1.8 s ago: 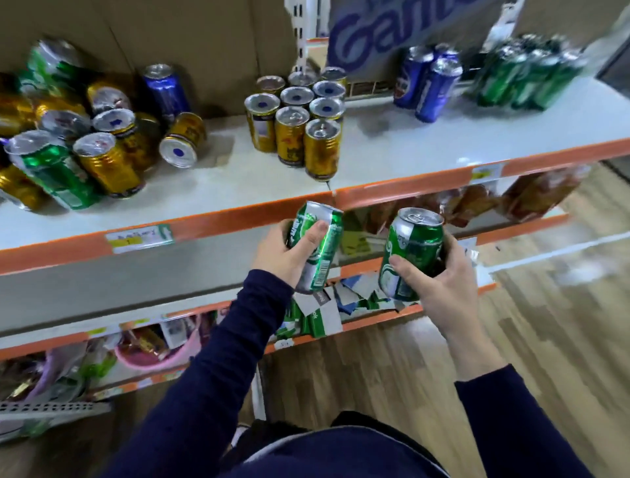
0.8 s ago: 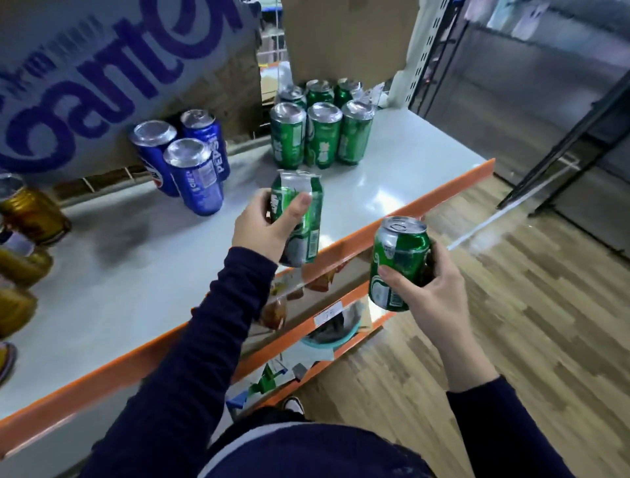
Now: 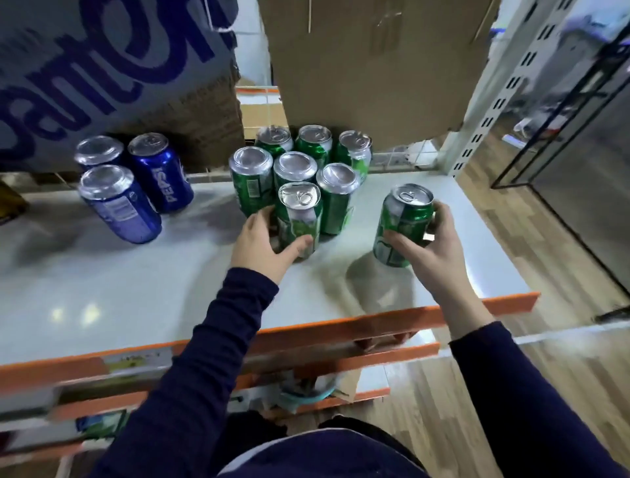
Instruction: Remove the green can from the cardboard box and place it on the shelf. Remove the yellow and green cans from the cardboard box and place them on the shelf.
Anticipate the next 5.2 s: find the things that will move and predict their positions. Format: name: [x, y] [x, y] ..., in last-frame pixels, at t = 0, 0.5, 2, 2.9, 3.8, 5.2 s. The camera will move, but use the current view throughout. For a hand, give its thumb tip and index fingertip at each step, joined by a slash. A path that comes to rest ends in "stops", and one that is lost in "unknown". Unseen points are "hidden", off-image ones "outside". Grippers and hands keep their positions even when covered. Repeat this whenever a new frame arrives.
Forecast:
green soda can: [403, 225] [375, 186] stops
left hand: [308, 237]/[275, 216] [249, 291]/[235, 279] outside outside outside outside
right hand: [386, 233]/[412, 201] [371, 215]/[384, 204] outside outside outside outside

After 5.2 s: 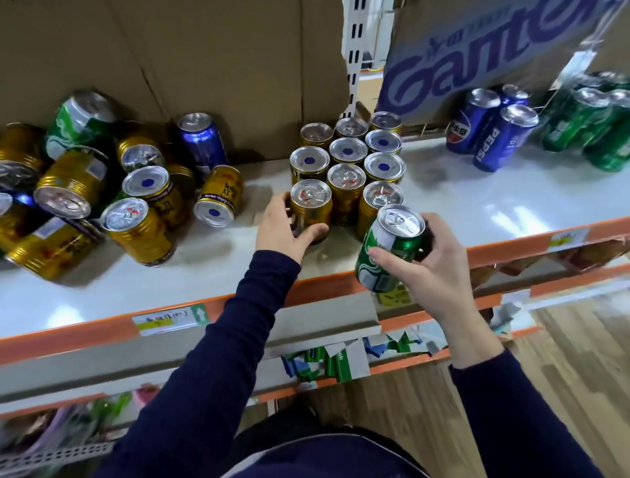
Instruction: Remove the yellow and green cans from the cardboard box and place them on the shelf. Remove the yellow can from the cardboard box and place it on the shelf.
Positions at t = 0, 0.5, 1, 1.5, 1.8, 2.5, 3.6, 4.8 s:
green soda can: [390, 248] [452, 273] outside outside outside outside hidden hidden
left hand: [327, 225]/[294, 198] [397, 221]/[390, 197] [608, 278]/[603, 260] outside outside outside/[611, 191] outside [47, 385]/[40, 381]
right hand: [370, 252]/[396, 222] [439, 273]/[471, 249] outside outside outside outside [588, 345]/[567, 338] [123, 308]/[114, 298]

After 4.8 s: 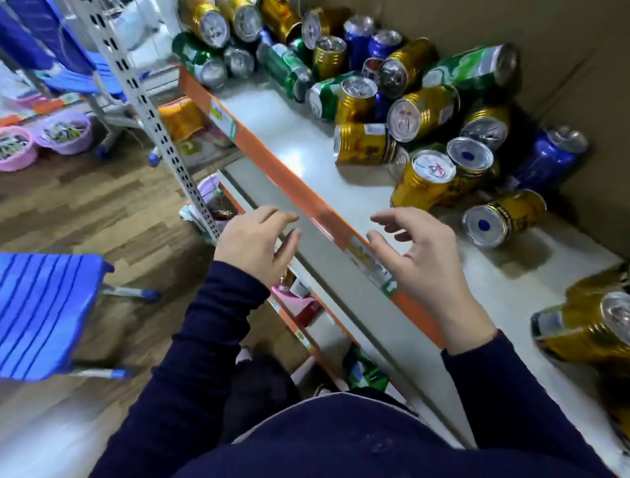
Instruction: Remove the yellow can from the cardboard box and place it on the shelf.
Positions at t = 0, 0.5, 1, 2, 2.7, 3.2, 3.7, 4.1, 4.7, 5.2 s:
yellow drink can: [423, 182] [415, 174] [401, 185] [489, 323] outside outside outside stops
yellow drink can: [421, 111] [421, 111] [427, 103] [459, 225] outside outside outside outside outside outside
left hand: [296, 229]/[292, 221] [332, 141]/[341, 130] [430, 101]/[424, 83] [442, 262]/[474, 210] outside outside outside outside outside [426, 231]/[417, 213]
right hand: [372, 232]/[372, 219] [392, 181]/[450, 181] [384, 178]/[436, 188] [469, 297]/[544, 327] outside outside outside outside outside [530, 234]/[543, 219]

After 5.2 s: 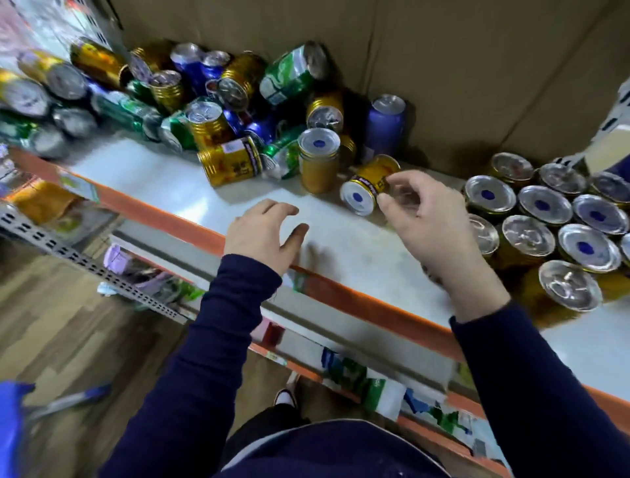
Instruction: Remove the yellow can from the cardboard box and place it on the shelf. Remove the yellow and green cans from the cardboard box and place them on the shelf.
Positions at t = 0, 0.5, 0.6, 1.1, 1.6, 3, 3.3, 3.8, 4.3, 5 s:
yellow drink can: [370, 183] [366, 183] [367, 194] [378, 216] [455, 202] [612, 315] stops
yellow drink can: [320, 160] [318, 160] [320, 159] [320, 171] [352, 189] outside outside outside outside outside
left hand: [303, 222]/[293, 209] [305, 180]/[290, 148] [316, 170]/[296, 134] [334, 175]/[307, 143] [375, 196]/[348, 154] outside outside outside [518, 250]/[478, 232] [134, 218]/[125, 209]
right hand: [377, 195]/[386, 178] [357, 172]/[391, 164] [361, 182]/[394, 175] [381, 207]/[401, 198] [472, 196]/[492, 184] outside outside outside outside [246, 210]/[244, 195]

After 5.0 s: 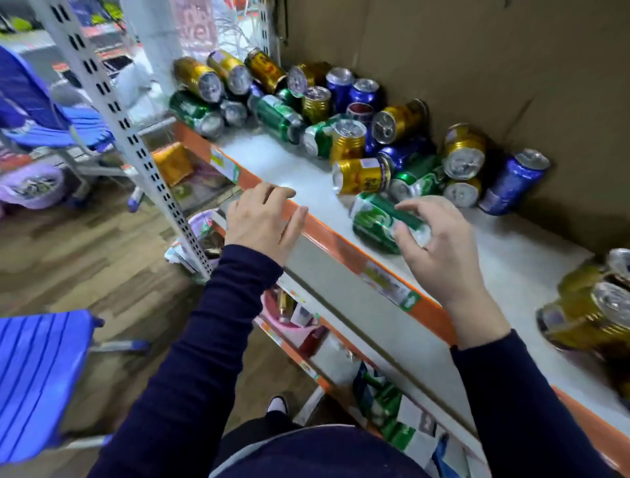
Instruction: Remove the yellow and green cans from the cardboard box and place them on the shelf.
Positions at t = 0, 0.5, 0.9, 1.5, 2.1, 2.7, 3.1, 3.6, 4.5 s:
yellow drink can: [198, 79] [198, 79] [198, 79] [204, 81] [233, 76] [365, 197] [464, 277] [584, 230] [591, 230]
yellow drink can: [229, 72] [229, 72] [229, 72] [226, 66] [259, 103] [395, 287] [503, 402] outside [627, 372]
left hand: [300, 205]/[287, 196] [241, 162]/[236, 156] [220, 103]/[213, 94] [207, 94]/[207, 63] [233, 87]/[235, 65] [382, 174]/[383, 191] [497, 273]/[501, 253] [613, 237]/[593, 204] [515, 295]/[512, 273]
right hand: [400, 223]/[399, 210] [307, 155]/[308, 146] [257, 98]/[264, 86] [221, 70]/[243, 66] [257, 85]/[286, 81] [409, 262]/[458, 270] [533, 381]/[587, 384] outside [625, 364]/outside

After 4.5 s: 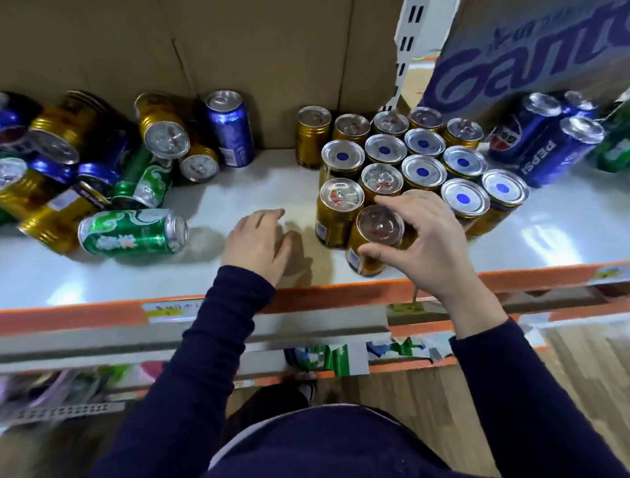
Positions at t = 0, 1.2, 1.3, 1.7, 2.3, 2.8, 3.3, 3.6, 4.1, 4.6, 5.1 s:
green soda can: [133, 233] [134, 233] [138, 231] [158, 230] [378, 318] outside outside outside outside outside outside
yellow drink can: [64, 217] [67, 215] [82, 210] [93, 219] [289, 252] [577, 353] outside outside outside outside [610, 255]
left hand: [287, 234]/[278, 214] [50, 238]/[30, 214] [71, 232]/[40, 203] [90, 231]/[58, 203] [288, 271]/[280, 222] outside/[608, 324] outside outside outside outside outside/[615, 236]
right hand: [360, 244]/[378, 202] [140, 264]/[150, 211] [137, 260]/[157, 212] [147, 242]/[183, 200] [366, 314]/[418, 267] outside outside outside outside outside outside

